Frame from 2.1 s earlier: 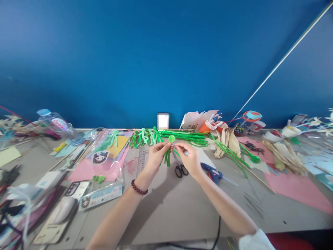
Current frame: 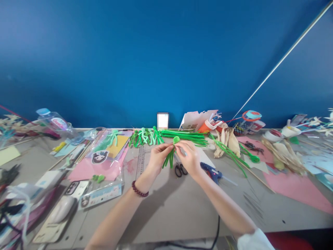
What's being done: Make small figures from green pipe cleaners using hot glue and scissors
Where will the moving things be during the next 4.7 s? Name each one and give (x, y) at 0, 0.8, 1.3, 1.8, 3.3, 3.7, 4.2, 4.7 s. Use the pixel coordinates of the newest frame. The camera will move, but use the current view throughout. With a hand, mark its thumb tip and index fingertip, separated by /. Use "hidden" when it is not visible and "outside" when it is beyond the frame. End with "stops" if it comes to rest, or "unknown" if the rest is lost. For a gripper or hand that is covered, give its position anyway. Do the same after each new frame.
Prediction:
green pipe cleaner figure: (173, 149) (171, 150) (169, 149) (172, 149) (171, 155) (167, 157) (164, 159) (165, 161)
blue hot glue gun: (212, 172) (212, 172) (212, 172) (212, 172) (212, 174) (214, 174) (213, 159) (188, 163)
left hand: (174, 147)/(173, 145) (173, 145)/(173, 147) (171, 144)/(170, 147) (175, 147)/(174, 145) (174, 154)/(169, 147) (170, 158)/(166, 152) (166, 157)/(166, 154) (166, 160)/(164, 157)
right hand: (178, 147)/(174, 146) (178, 147)/(176, 145) (177, 147)/(174, 146) (180, 144)/(177, 144) (210, 183)/(219, 196) (213, 184)/(212, 184) (205, 169)/(200, 161) (186, 169)/(182, 169)

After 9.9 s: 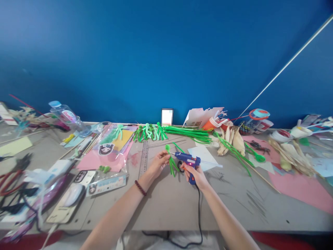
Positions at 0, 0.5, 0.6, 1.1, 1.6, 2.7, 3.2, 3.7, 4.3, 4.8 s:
blue hot glue gun: (189, 161) (189, 162) (189, 162) (189, 162) (190, 161) (191, 160) (191, 159) (200, 154) (220, 164) (221, 162)
right hand: (184, 164)/(182, 167) (184, 164)/(182, 168) (184, 164)/(182, 168) (185, 164)/(182, 168) (185, 163)/(182, 167) (187, 162)/(182, 167) (190, 161)/(185, 167) (204, 154)/(191, 156) (213, 175)/(211, 169) (213, 174)/(213, 166)

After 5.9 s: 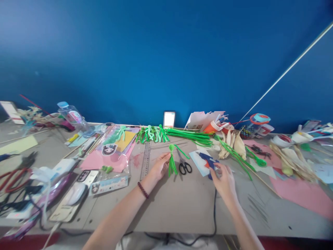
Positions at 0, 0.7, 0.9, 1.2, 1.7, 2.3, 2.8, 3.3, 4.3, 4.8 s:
green pipe cleaner figure: (172, 158) (175, 162) (176, 163) (171, 161) (168, 158) (170, 161) (168, 159) (170, 160) (176, 167) (178, 167)
left hand: (171, 155)/(170, 154) (174, 160)/(173, 158) (174, 161)/(173, 159) (170, 158)/(168, 157) (166, 156)/(164, 154) (170, 158)/(168, 156) (168, 157)/(165, 154) (169, 157)/(166, 155) (176, 163)/(174, 161) (174, 164)/(175, 162)
right hand: (211, 169)/(214, 165) (178, 165)/(176, 164) (184, 160)/(180, 158) (200, 155)/(200, 155) (241, 171)/(240, 177) (179, 166)/(174, 157) (219, 151)/(219, 156) (220, 168)/(219, 157) (175, 170)/(174, 169) (177, 170)/(176, 166)

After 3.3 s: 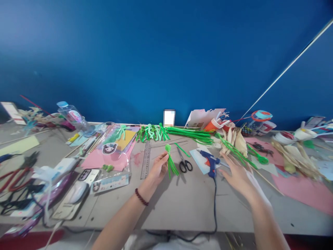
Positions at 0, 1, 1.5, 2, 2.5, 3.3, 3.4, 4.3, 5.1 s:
green pipe cleaner figure: (170, 158) (176, 165) (178, 165) (178, 166) (180, 167) (180, 167) (179, 167) (178, 168) (179, 165)
left hand: (169, 156)/(166, 153) (176, 161)/(174, 159) (174, 162)/(175, 161) (175, 163)/(177, 163) (174, 164)/(177, 164) (171, 158)/(176, 161) (171, 158)/(176, 162) (173, 158)/(176, 166) (179, 164)/(180, 162)
right hand: (220, 166)/(220, 155) (175, 168)/(174, 167) (177, 168)/(176, 164) (180, 165)/(179, 161) (179, 165)/(177, 162) (180, 165)/(180, 160) (179, 166)/(180, 161) (179, 167)/(180, 162) (180, 165)/(182, 160)

